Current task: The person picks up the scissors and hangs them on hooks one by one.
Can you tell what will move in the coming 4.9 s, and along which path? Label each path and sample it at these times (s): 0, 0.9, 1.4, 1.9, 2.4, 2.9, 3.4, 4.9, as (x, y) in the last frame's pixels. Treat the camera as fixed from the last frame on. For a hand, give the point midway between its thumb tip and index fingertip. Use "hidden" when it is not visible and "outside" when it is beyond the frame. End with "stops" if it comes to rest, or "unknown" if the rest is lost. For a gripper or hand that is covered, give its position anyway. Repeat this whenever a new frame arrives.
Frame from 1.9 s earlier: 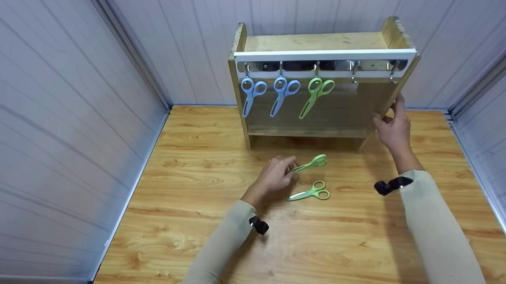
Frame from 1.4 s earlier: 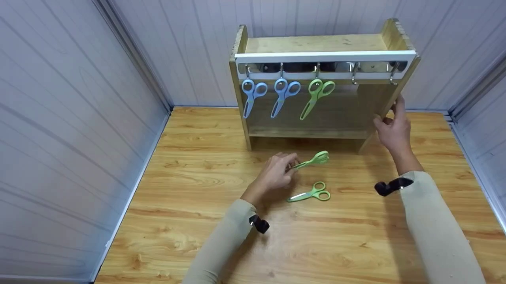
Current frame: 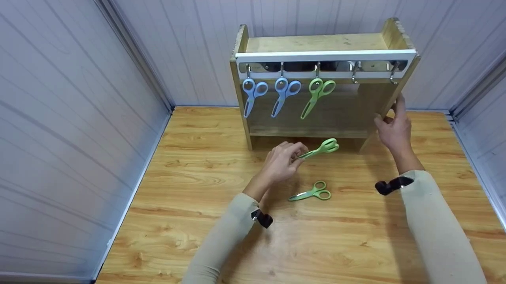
green scissors: (318, 151) (324, 141) (329, 134) (336, 126) (342, 119) (347, 112) (351, 105) (348, 100)
left hand: (303, 155) (308, 146) (313, 139) (321, 132) (325, 128) (331, 122) (335, 116) (334, 114)

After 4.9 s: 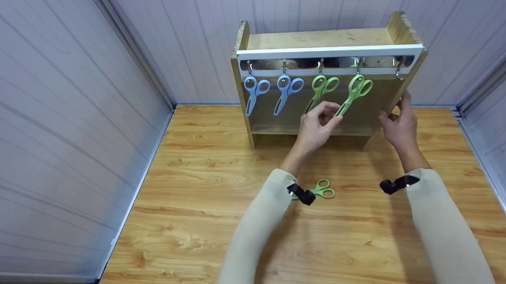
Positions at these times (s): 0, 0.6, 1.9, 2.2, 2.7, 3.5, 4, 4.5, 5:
left hand: (338, 111) (337, 113) (332, 119) (331, 119) (328, 124) (323, 139) (314, 145) (311, 152) (308, 156)

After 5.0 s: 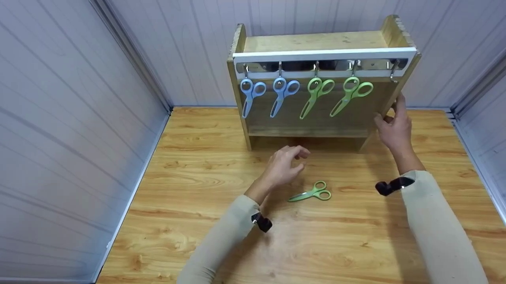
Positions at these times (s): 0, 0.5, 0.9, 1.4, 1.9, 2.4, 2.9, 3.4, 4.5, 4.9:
left hand: (305, 158) (305, 164) (305, 169) (305, 175) (304, 180) (303, 186) (303, 192) stops

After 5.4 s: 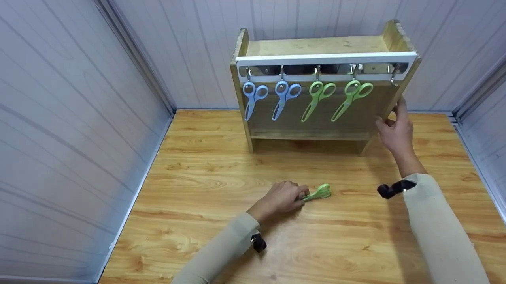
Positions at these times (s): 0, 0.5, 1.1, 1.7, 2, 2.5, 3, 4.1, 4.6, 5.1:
green scissors: (313, 196) (313, 195) (311, 191) (311, 182) (311, 178) (312, 175) (313, 171) (325, 161) (330, 154) (336, 147)
left hand: (303, 197) (304, 196) (304, 193) (303, 186) (303, 183) (304, 180) (304, 174) (317, 165) (322, 159) (328, 151)

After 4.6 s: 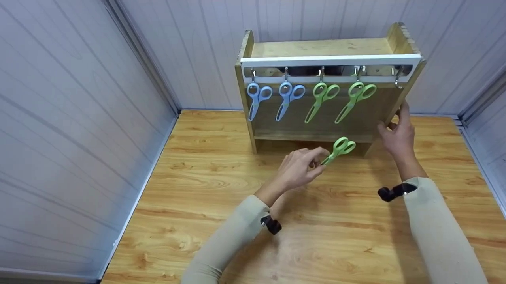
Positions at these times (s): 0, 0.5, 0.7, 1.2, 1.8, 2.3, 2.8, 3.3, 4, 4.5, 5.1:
green scissors: (333, 155) (339, 148) (344, 146) (349, 139) (359, 128) (368, 121) (376, 112) (383, 110) stops
left hand: (325, 160) (331, 153) (335, 151) (340, 144) (350, 134) (358, 127) (365, 120) (372, 117) (374, 116) (374, 115) (368, 120)

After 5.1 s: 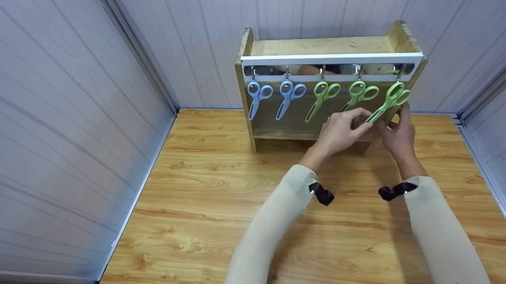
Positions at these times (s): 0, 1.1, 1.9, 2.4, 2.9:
left hand: (370, 119) (363, 121) (354, 124) (350, 125) (340, 131)
right hand: (385, 106) (388, 106) (386, 107) (384, 109) (392, 123)

